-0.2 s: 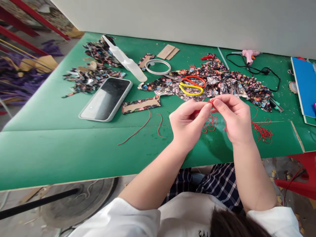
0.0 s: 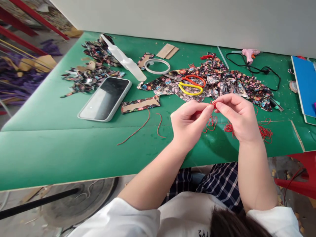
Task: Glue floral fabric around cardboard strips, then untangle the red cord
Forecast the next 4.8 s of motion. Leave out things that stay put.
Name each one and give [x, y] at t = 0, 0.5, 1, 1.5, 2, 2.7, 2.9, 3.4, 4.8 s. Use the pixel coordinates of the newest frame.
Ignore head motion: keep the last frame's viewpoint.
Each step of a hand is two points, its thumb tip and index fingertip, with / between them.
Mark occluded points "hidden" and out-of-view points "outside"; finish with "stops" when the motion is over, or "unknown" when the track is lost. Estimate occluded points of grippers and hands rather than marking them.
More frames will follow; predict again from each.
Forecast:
left hand: [212, 106]/[215, 112] [217, 108]/[218, 115] [216, 107]/[218, 113] [216, 107]/[217, 111] [216, 108]/[218, 112] [216, 108]/[218, 112] [216, 108]/[219, 111] [215, 107]/[218, 112] [223, 110]/[220, 118]
right hand: [215, 104]/[213, 104] [218, 102]/[217, 107] [225, 97]/[222, 102] [223, 101]/[219, 104] [220, 103]/[218, 106] [220, 103]/[218, 105] [220, 103]/[218, 104] [224, 100]/[219, 101] [220, 101]/[218, 106]

